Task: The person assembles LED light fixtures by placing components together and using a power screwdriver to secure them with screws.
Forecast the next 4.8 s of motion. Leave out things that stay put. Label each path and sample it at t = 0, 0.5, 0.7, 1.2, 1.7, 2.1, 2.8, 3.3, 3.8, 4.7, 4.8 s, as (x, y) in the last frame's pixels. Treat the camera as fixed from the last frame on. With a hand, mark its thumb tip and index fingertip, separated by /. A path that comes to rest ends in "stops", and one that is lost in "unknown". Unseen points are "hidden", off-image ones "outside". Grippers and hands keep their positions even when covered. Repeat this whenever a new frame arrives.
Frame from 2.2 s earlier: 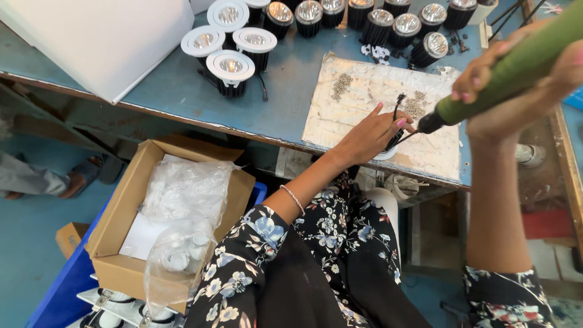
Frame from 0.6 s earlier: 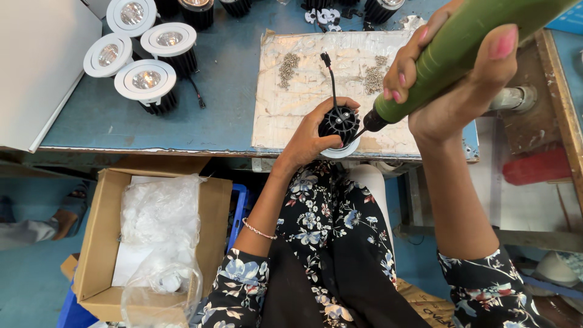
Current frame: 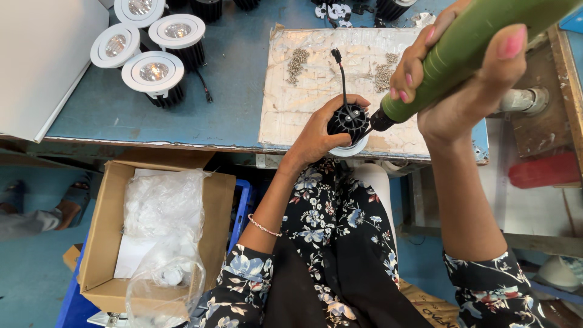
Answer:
green power screwdriver: (460, 50) (444, 48) (443, 50) (441, 55) (445, 50) (469, 46) (532, 146) (514, 161) (509, 158) (514, 151) (519, 140)
black finned LED fixture with white rim and cable: (348, 128) (348, 130) (349, 130) (353, 130) (353, 129) (347, 128) (358, 166) (366, 199) (374, 216) (361, 153) (353, 137)
left hand: (347, 141)/(363, 105) (358, 106)/(364, 108) (362, 90)/(373, 107) (363, 87)/(370, 111) (363, 86)/(368, 107) (355, 79)/(362, 108) (332, 91)/(351, 127) (332, 104)/(363, 163) (344, 111)/(371, 182) (345, 82)/(367, 120) (346, 73)/(361, 111)
right hand: (521, 51)/(434, 49) (442, 42)/(455, 14) (410, 35)/(446, 23) (398, 50)/(438, 48) (407, 37)/(438, 34) (459, 6)/outside (556, 105)/(549, 113) (555, 136)/(525, 157) (556, 138)/(518, 150) (579, 136)/(516, 132) outside/(520, 123)

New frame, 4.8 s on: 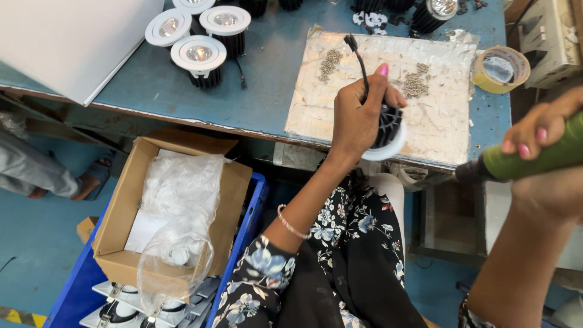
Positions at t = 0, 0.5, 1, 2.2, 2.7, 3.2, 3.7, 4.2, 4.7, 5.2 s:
green power screwdriver: (547, 150) (525, 62) (508, 53) (496, 48) (495, 45) (497, 46) (485, 36) (483, 35) (493, 37) outside
left hand: (385, 68)/(394, 107) (389, 81)/(392, 110) (389, 82)/(391, 111) (389, 84)/(390, 112) (390, 82)/(391, 112) (388, 84)/(389, 112) (388, 84)/(389, 112) (388, 84)/(390, 111) (387, 85)/(388, 113) (377, 142)/(374, 136)
right hand: outside/(549, 135) outside/(502, 57) (561, 63)/(483, 57) (578, 62)/(457, 63) outside/(465, 49) (527, 49)/(463, 51) (523, 27)/(454, 56) (519, 26)/(453, 54) (559, 16)/(467, 40) outside/(543, 63)

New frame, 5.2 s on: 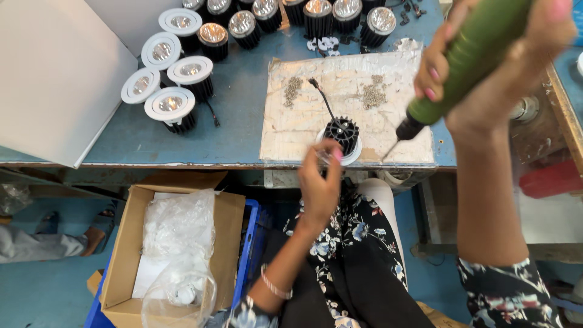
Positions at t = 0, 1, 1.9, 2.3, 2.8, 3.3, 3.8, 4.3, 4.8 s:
green power screwdriver: (474, 53) (562, 194) outside outside outside outside (567, 193) (526, 209) (504, 194)
left hand: (341, 151)/(338, 146) (390, 196)/(393, 191) (407, 117)/(421, 100) (412, 102)/(413, 83) (361, 47)/(363, 48) (364, 52)/(364, 55) (398, 38)/(403, 33) (276, 111)/(281, 110) (313, 129)/(311, 129)
right hand: (548, 51)/(448, 63) (580, 170)/(579, 166) outside outside/(580, 190) outside/(577, 197) outside/(567, 199) outside/(544, 193) (555, 177)/(545, 187) (527, 167)/(529, 184)

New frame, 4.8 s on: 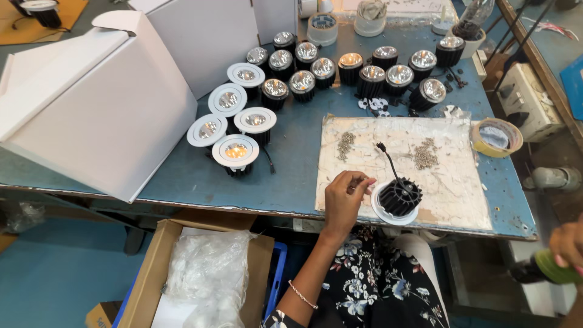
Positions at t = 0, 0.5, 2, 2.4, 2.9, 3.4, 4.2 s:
green power screwdriver: (560, 265) (566, 264) outside outside outside outside outside
left hand: (373, 181)/(369, 181) (359, 168)/(362, 165) (353, 57)/(351, 52) (362, 40)/(347, 33) (367, 32)/(355, 29) (366, 19)/(359, 18) outside/(362, 11)
right hand: outside (574, 240)/outside outside outside outside outside outside

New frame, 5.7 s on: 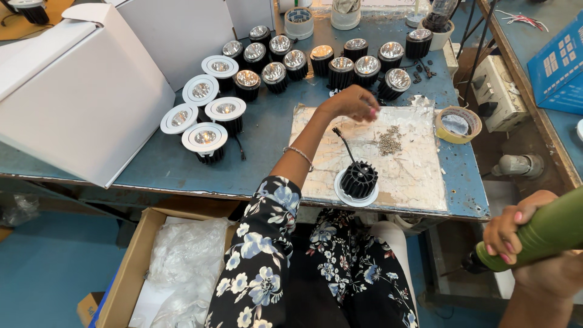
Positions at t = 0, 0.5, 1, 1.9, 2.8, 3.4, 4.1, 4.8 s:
green power screwdriver: (545, 231) (546, 223) (549, 207) (552, 208) (545, 215) (542, 220) stops
left hand: (374, 113)/(377, 110) (334, 152)/(325, 138) (369, 210)/(353, 162) (365, 213)/(351, 161) (364, 209)/(348, 161) stops
right hand: outside/(524, 229) outside/(517, 225) outside/(504, 218) outside/(510, 220) outside/(509, 225) stops

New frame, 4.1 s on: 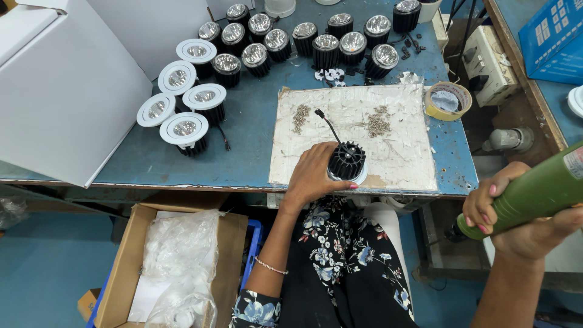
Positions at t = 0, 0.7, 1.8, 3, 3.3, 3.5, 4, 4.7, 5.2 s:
green power screwdriver: (533, 194) (531, 194) (527, 194) (539, 76) (531, 63) (517, 67) (517, 69) (514, 79) (501, 98)
black finned LED fixture with white rim and cable: (347, 163) (347, 163) (347, 164) (360, 164) stops
small silver screw: hidden hidden hidden outside outside outside outside outside (542, 283)
left hand: (355, 189)/(335, 143) (356, 189)/(335, 143) (356, 189)/(334, 143) (384, 196)/(399, 186) outside outside outside outside (516, 286)/(525, 276)
right hand: outside/(501, 204) outside/(500, 202) outside/(498, 201) (567, 104)/(479, 105) (561, 78)/(479, 85) (545, 86)/(470, 92) (537, 95)/(469, 98) (535, 106)/(462, 103) (536, 104)/(463, 105)

